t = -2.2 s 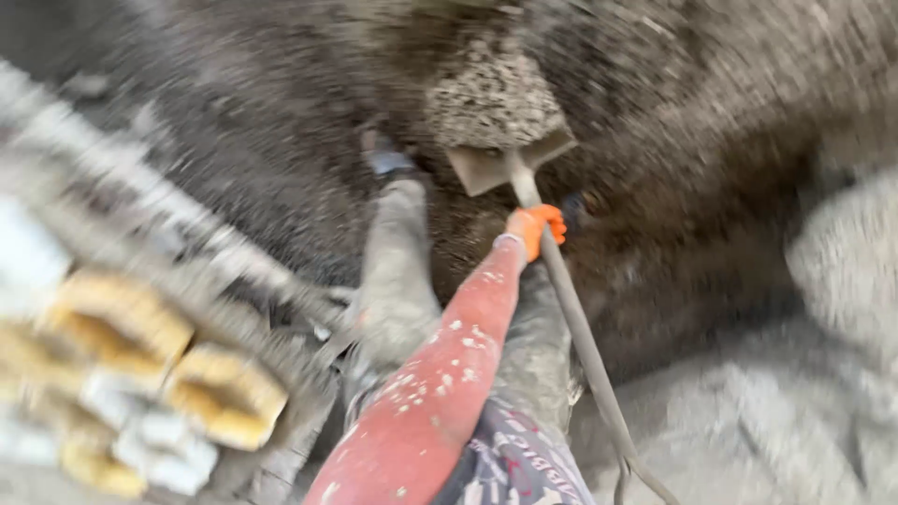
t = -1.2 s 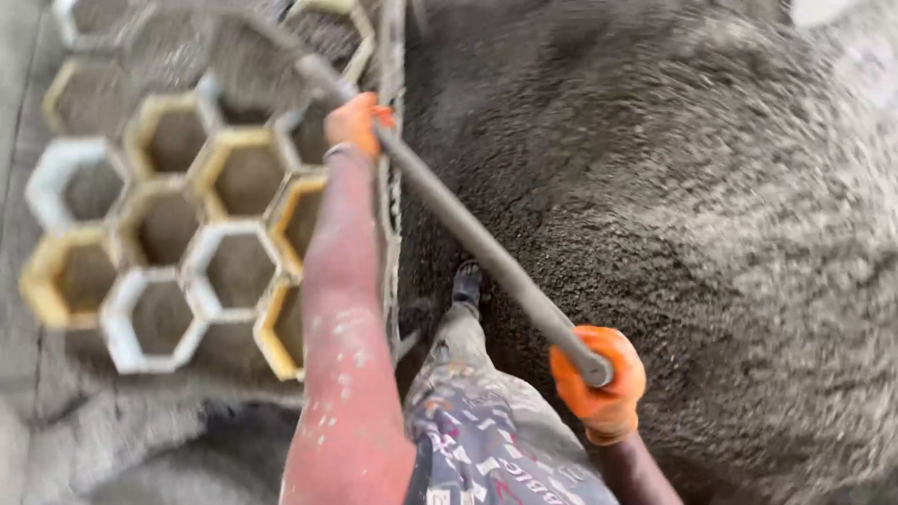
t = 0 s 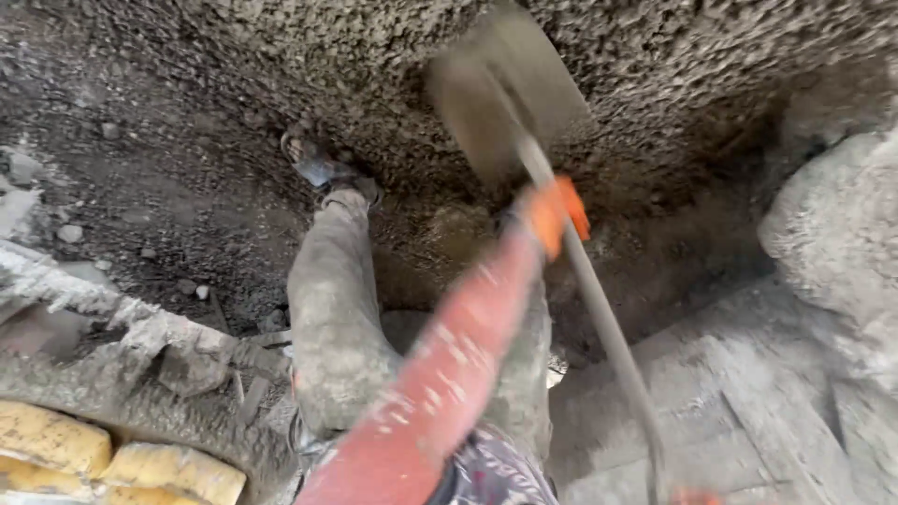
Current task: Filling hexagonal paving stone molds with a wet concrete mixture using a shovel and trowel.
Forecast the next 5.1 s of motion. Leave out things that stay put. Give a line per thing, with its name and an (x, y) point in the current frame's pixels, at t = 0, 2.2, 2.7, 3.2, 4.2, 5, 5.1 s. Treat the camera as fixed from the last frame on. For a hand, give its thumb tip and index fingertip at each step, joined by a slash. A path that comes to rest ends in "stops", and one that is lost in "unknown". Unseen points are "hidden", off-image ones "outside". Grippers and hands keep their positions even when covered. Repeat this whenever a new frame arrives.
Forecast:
grey D-handle shovel: (572, 245) outside (302, 387) (620, 265) outside outside outside
left hand: (574, 198)/(573, 203) outside (61, 389)/(114, 365) (574, 193)/(573, 202) (455, 298)/(436, 278) (401, 352)/(400, 339) (402, 351)/(403, 338)

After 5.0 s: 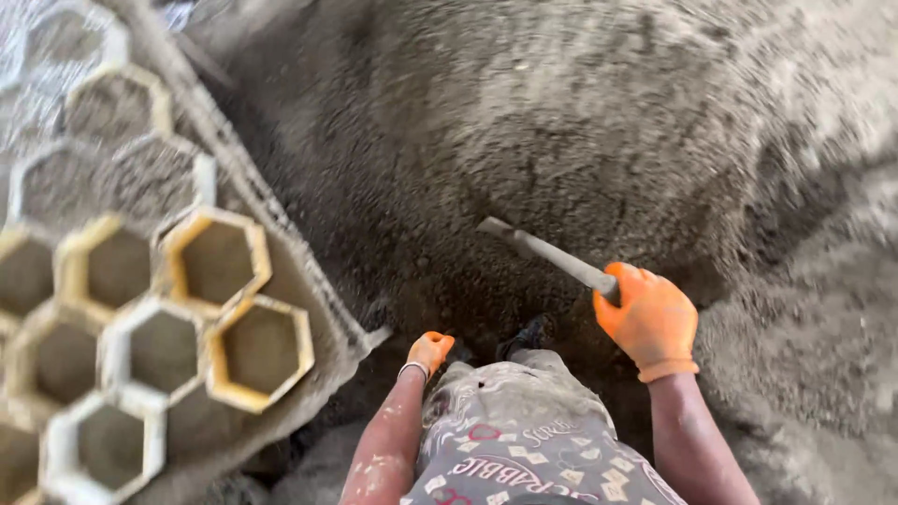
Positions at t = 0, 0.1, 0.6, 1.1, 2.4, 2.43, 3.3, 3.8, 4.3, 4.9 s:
grey D-handle shovel: (547, 252) (523, 254) (486, 271) (473, 274) (513, 255) (511, 253) (522, 257) (514, 260) (517, 264) (510, 264)
left hand: (451, 334)/(447, 338) (447, 343)/(444, 347) (420, 347)/(416, 349) (415, 356)/(413, 359) (436, 353)/(432, 358) (436, 351)/(432, 357) (441, 351)/(435, 359) (303, 234)/(284, 231) (129, 137)/(125, 126) (435, 332)/(433, 333)
right hand: (599, 287)/(609, 278) (585, 289)/(594, 278) (556, 277)/(575, 267) (538, 278)/(557, 264) (585, 242)/(597, 227) (584, 242)/(596, 228) (588, 236)/(600, 215) (588, 240)/(601, 219) (592, 248)/(608, 224) (589, 249)/(602, 231)

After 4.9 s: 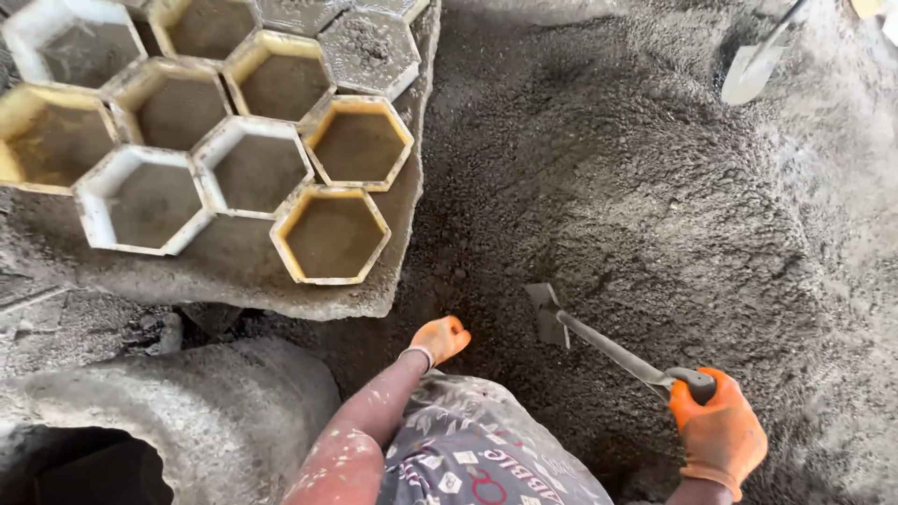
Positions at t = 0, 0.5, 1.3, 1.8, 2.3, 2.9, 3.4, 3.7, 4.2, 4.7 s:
left hand: (463, 338)/(458, 337) (424, 347)/(415, 345) (435, 354)/(428, 350) (440, 355)/(431, 353) (440, 359)/(431, 356) (440, 359)/(430, 356) (434, 360)/(431, 358) (438, 358)/(429, 355) stops

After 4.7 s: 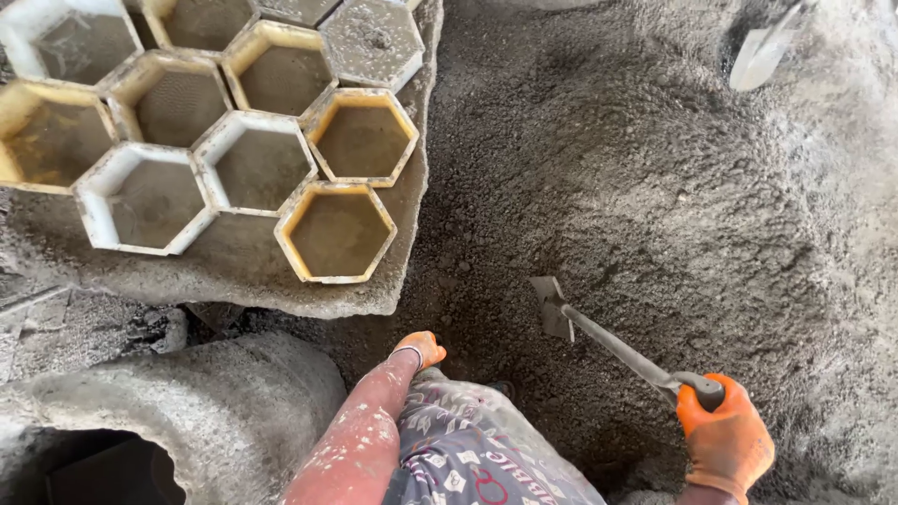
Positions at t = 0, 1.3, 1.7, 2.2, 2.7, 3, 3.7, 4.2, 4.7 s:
grey D-handle shovel: (600, 335) (598, 339) (628, 351) (672, 374) (691, 386) (676, 381) (623, 345) (594, 315) (624, 349)
left hand: (441, 352)/(432, 348) (430, 354)/(421, 354) (447, 366)/(436, 363) (486, 376)/(473, 364) (493, 375)/(478, 359) (503, 380)/(486, 364) (488, 342)/(476, 341) (524, 328)/(505, 342) (607, 321)/(611, 337)
right hand: (684, 388)/(705, 383) (679, 390)/(701, 383) (699, 394)/(719, 385) (718, 402)/(734, 388) (736, 413)/(751, 399) (734, 411)/(754, 392) (703, 396)/(729, 382) (667, 372)/(683, 375) (678, 418)/(696, 401)

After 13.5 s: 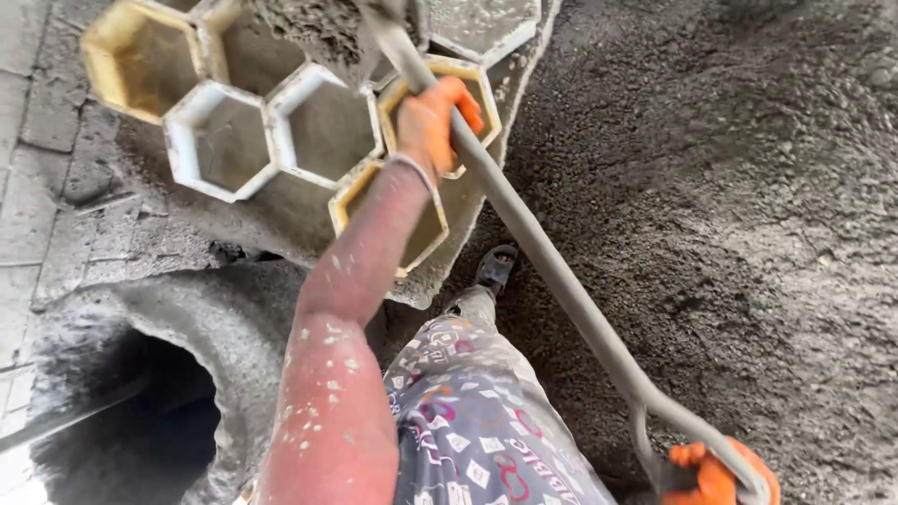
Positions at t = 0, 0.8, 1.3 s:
grey D-handle shovel: (484, 168) (620, 274) (532, 457)
left hand: (461, 89)/(465, 109) (657, 220)/(644, 231) (540, 476)/(536, 477)
right hand: outside/(700, 488) outside outside

